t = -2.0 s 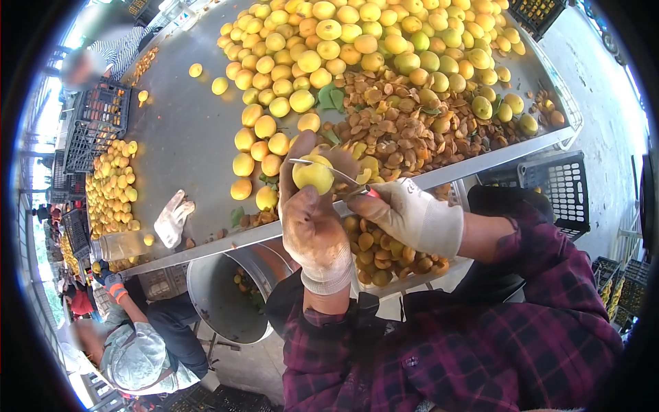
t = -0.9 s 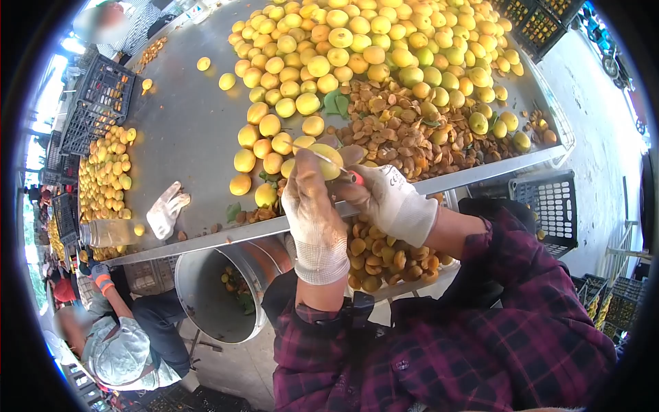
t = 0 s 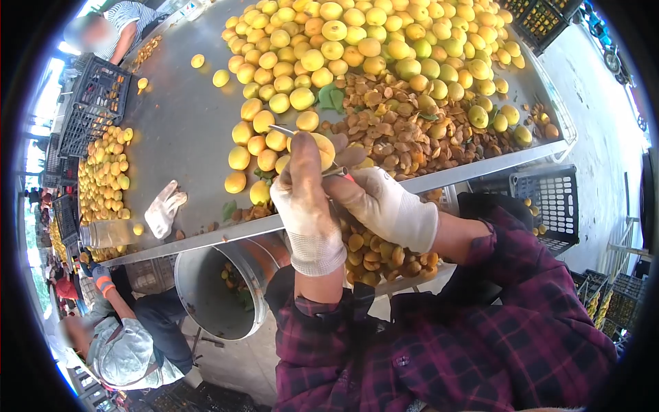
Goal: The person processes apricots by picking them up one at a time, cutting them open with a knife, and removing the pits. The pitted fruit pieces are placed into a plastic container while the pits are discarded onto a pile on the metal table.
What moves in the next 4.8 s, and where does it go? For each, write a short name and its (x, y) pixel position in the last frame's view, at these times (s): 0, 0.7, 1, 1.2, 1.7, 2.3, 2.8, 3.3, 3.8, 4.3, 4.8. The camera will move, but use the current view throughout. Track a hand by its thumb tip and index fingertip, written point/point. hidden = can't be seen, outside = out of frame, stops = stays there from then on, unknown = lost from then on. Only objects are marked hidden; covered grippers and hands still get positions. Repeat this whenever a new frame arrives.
curved knife with red handle: (338, 171) (347, 171) (339, 183) (328, 180) (329, 177) (325, 179) (328, 177) (320, 182) (318, 184) (317, 190) (321, 203)
yellow-green apricot: (317, 152) (326, 156) (320, 162) (311, 167) (294, 167) (304, 168) (296, 165) (285, 176) (293, 175) (292, 184) (259, 189)
left hand: (290, 141)/(328, 139) (301, 142)/(334, 141) (304, 155)/(316, 148) (309, 154)/(318, 151) (301, 157)/(298, 148) (309, 155)/(317, 154) (295, 150)/(301, 144) (304, 167)/(284, 150) (307, 165)/(297, 158) (309, 183)/(306, 171) (265, 190)/(267, 166)
right hand: (326, 187)/(325, 199) (337, 188)/(350, 183) (325, 223)/(332, 197) (324, 203)/(335, 214) (317, 200)/(336, 203) (327, 199)/(322, 225) (321, 202)/(339, 206) (310, 203)/(335, 209) (315, 211)/(341, 224) (320, 211)/(346, 236) (317, 225)/(344, 238)

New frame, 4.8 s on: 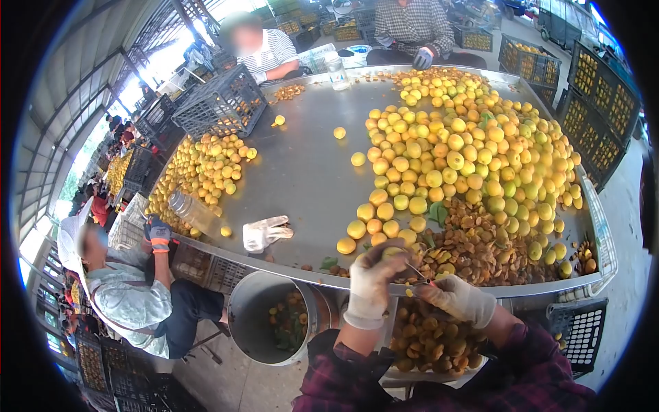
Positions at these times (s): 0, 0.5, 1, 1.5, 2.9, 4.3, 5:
curved knife with red handle: (424, 279) (453, 244) (447, 259) (452, 238) (464, 276) (433, 269) (434, 265)
yellow-green apricot: (393, 255) (426, 258) (433, 264) (439, 260) (433, 251) stops
left hand: (400, 257)/(402, 243) (426, 252)/(434, 244) (425, 278)/(435, 265) (438, 254)/(435, 241) (433, 254)/(430, 229) (424, 239)/(431, 238) (424, 241)/(426, 240)
right hand: (420, 291)/(426, 309) (440, 265)/(438, 249) (441, 273)/(442, 258) (446, 253)/(442, 257) (466, 282)/(463, 292) (422, 306)/(410, 294) (423, 298)/(414, 299)

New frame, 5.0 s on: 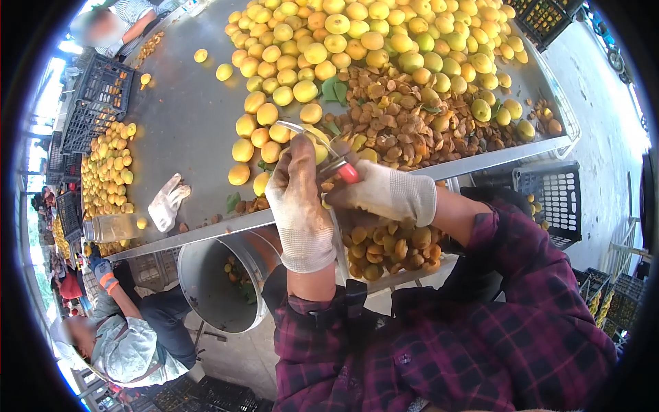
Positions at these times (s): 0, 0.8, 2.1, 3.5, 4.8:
curved knife with red handle: (338, 164) (334, 174) (359, 129) (416, 164) (405, 163)
yellow-green apricot: (313, 148) (307, 156) (343, 173) (411, 181) (392, 199)
left hand: (295, 141)/(309, 135) (299, 146)/(305, 137) (360, 186)/(339, 136) (409, 201)/(397, 161) (373, 214)/(382, 189)
right hand: (338, 214)/(327, 218) (318, 206)/(325, 202) (349, 181)/(347, 175) (419, 195)/(422, 176) (408, 214)/(402, 183)

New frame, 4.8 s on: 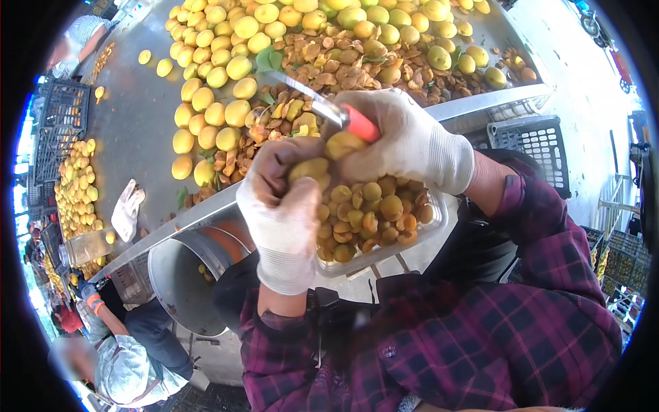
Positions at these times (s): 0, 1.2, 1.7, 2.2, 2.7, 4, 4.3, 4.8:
curved knife with red handle: (335, 113) (431, 16) (382, 62) (382, 31) (358, 28) (364, 39) (350, 62) (365, 38)
yellow-green apricot: (325, 161) (324, 130) (295, 136) (293, 151) (281, 153) (284, 139) (278, 133) (290, 133)
left hand: (305, 183)/(310, 150) (312, 140)/(306, 109) (285, 146)/(278, 121) (281, 153)/(279, 127) (289, 163)/(270, 129) (301, 155)/(278, 116) (297, 152)/(275, 114) (305, 145)/(278, 110)
right hand: (347, 176)/(337, 140) outside/(329, 66) (294, 110)/(286, 96) (306, 97)/(300, 111) (298, 58)/(286, 103) (315, 52)/(306, 90) (310, 76)/(306, 104) (318, 60)/(310, 92)

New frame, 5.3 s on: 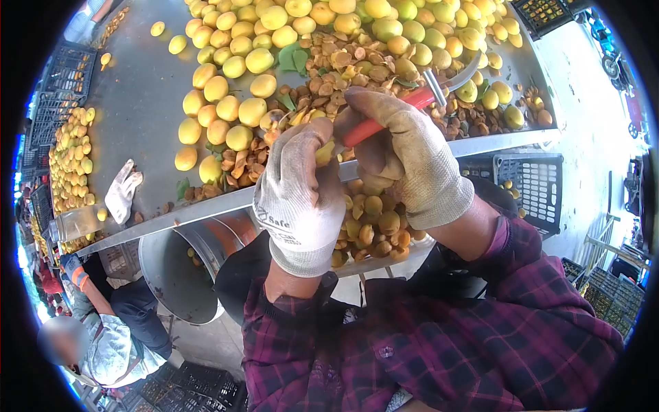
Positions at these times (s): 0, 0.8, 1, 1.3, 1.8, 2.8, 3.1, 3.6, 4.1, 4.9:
curved knife with red handle: (430, 92) (475, 79) (375, 143) (356, 170) (337, 144) (218, 98) (193, 78) (275, 76) (326, 145) (294, 173)
yellow-green apricot: (325, 151) (331, 155) (331, 165) (334, 186) (324, 177) hidden hidden hidden hidden hidden
yellow-orange apricot: (228, 108) (228, 108) (228, 108) (228, 108) (228, 108) (220, 111) (212, 99) (247, 153) (253, 148) (235, 167)
left hand: (327, 160)/(319, 128) (352, 169)/(340, 131) (355, 187)/(344, 146) (352, 202)/(348, 164) (362, 205)/(359, 176) (312, 223)/(293, 182) (225, 208)/(194, 168) (274, 183)/(224, 125) (276, 167)/(234, 122) (246, 181)/(227, 149)
right hand: (370, 96)/(349, 127) (398, 75)/(369, 103) (358, 169)/(343, 142) (360, 183)/(336, 155) (329, 161)/(333, 138) (217, 118)/(236, 91) (201, 132)/(219, 93) (267, 125)/(296, 129) (335, 169)/(341, 146) (296, 199)/(311, 188)

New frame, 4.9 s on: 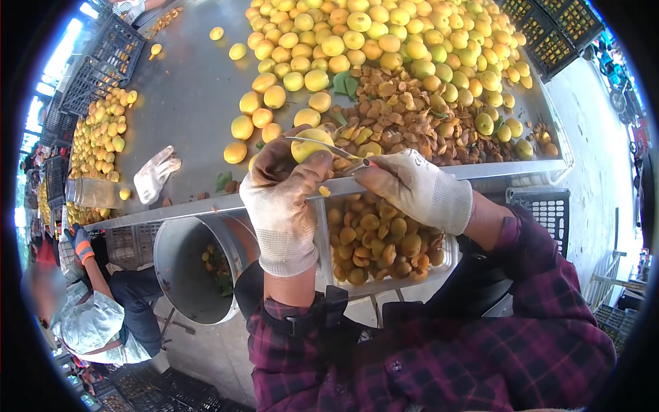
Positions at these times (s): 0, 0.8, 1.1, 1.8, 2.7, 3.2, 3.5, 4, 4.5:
curved knife with red handle: (357, 162) (336, 156) (337, 147) (336, 146) (328, 157) (360, 102) (374, 101) (403, 83) (384, 103)
yellow-orange apricot: (312, 146) (305, 144) (307, 137) (305, 126) (315, 141) (344, 153) (349, 153) (374, 141) (378, 143)
left hand: (323, 155)/(306, 132) (317, 140)/(303, 132) (321, 135)/(311, 127) (294, 121)/(299, 108) (297, 138)/(313, 135) (339, 146)/(340, 133) (335, 155)/(346, 131) (337, 166)/(364, 141) (392, 160)/(370, 124)
right hand: (361, 178)/(366, 180) (333, 175)/(331, 180) (336, 166)/(337, 190) (330, 166)/(335, 170) (334, 171)/(348, 217) (351, 137)/(347, 137) (388, 130)/(366, 155) (412, 89)/(391, 119) (398, 126)/(382, 147)

